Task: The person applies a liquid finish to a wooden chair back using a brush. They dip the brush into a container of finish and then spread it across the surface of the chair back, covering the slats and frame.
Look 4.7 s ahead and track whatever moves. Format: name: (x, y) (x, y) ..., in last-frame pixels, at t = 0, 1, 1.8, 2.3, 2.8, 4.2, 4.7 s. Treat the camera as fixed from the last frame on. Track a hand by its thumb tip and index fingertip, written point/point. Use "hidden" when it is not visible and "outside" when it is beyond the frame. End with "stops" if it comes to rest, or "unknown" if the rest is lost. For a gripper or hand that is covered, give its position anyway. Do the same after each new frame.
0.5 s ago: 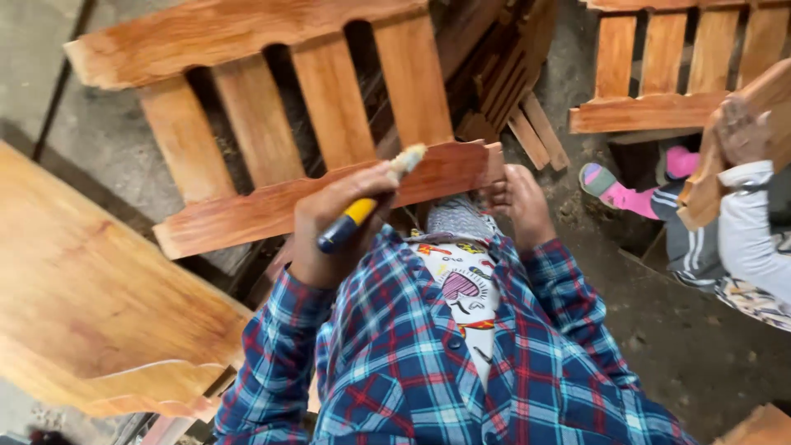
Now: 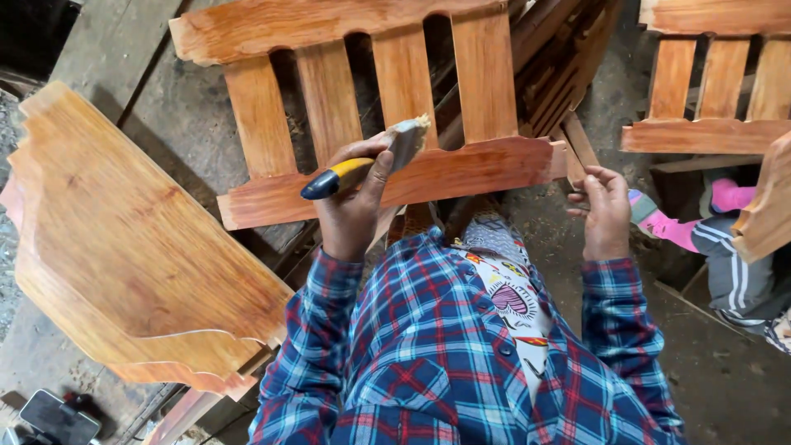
slatted wooden chair back: (365, 106) (372, 97) (375, 111) (374, 113) (377, 119) (391, 116) (399, 123)
paintbrush with yellow and black handle: (365, 162) (516, 82) outside outside outside (136, 85) (136, 85)
left hand: (396, 150)/(390, 145) (506, 114)/(531, 85) outside outside outside unknown
right hand: (591, 179)/(591, 171) (577, 165)/(561, 173) (570, 166)/(564, 178) (570, 161)/(556, 171) (573, 148)/(565, 164) outside outside

